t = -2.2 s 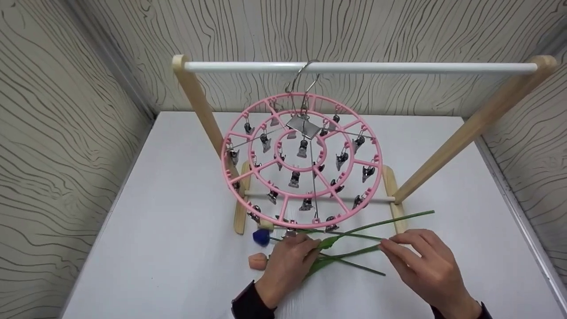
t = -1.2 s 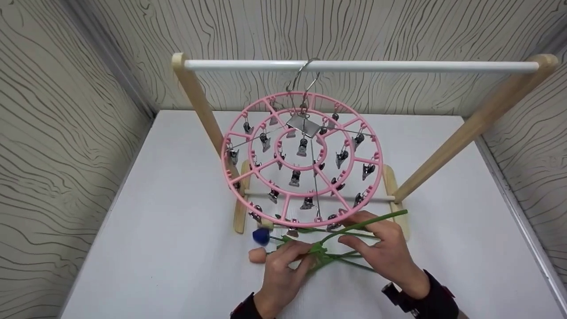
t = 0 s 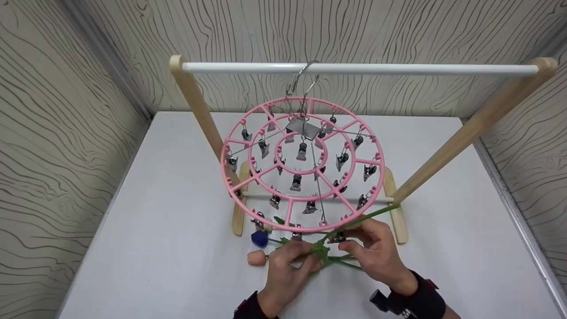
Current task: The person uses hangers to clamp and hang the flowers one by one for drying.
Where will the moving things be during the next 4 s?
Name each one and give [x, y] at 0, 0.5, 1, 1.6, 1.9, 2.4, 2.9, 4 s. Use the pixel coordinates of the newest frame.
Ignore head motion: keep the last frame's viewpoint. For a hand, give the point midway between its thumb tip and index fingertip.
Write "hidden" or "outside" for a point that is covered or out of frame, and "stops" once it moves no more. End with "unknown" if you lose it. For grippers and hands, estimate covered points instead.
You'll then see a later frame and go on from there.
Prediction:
peach tulip: [328, 236] [329, 236] [331, 238] [330, 237] [327, 237] [314, 235] [299, 237] [282, 236]
left hand: [325, 259] [327, 257] [329, 255] [329, 255] [324, 255] [313, 249] [301, 243] [286, 243]
right hand: [342, 241] [344, 237] [344, 239] [341, 238] [350, 240] [369, 220] [348, 219] [321, 238]

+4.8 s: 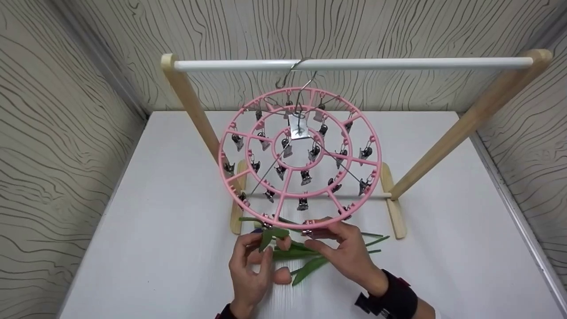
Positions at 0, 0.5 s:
right hand: [313, 242] [336, 261]

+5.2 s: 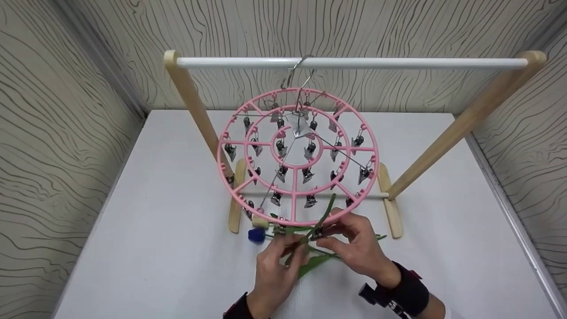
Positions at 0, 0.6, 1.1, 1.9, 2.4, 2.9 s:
peach tulip: [309, 235] [309, 233] [309, 233] [300, 231] [290, 230] [277, 230]
left hand: [312, 251] [311, 249] [315, 249] [305, 243] [295, 244] [286, 243]
right hand: [323, 239] [320, 236] [317, 237] [320, 239] [332, 253] [347, 262]

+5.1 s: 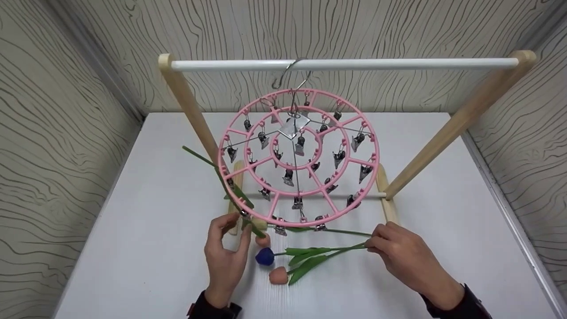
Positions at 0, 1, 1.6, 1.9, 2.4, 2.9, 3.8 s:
blue tulip: hidden [313, 252] [311, 250] [308, 249] [303, 246] [296, 242] [295, 238]

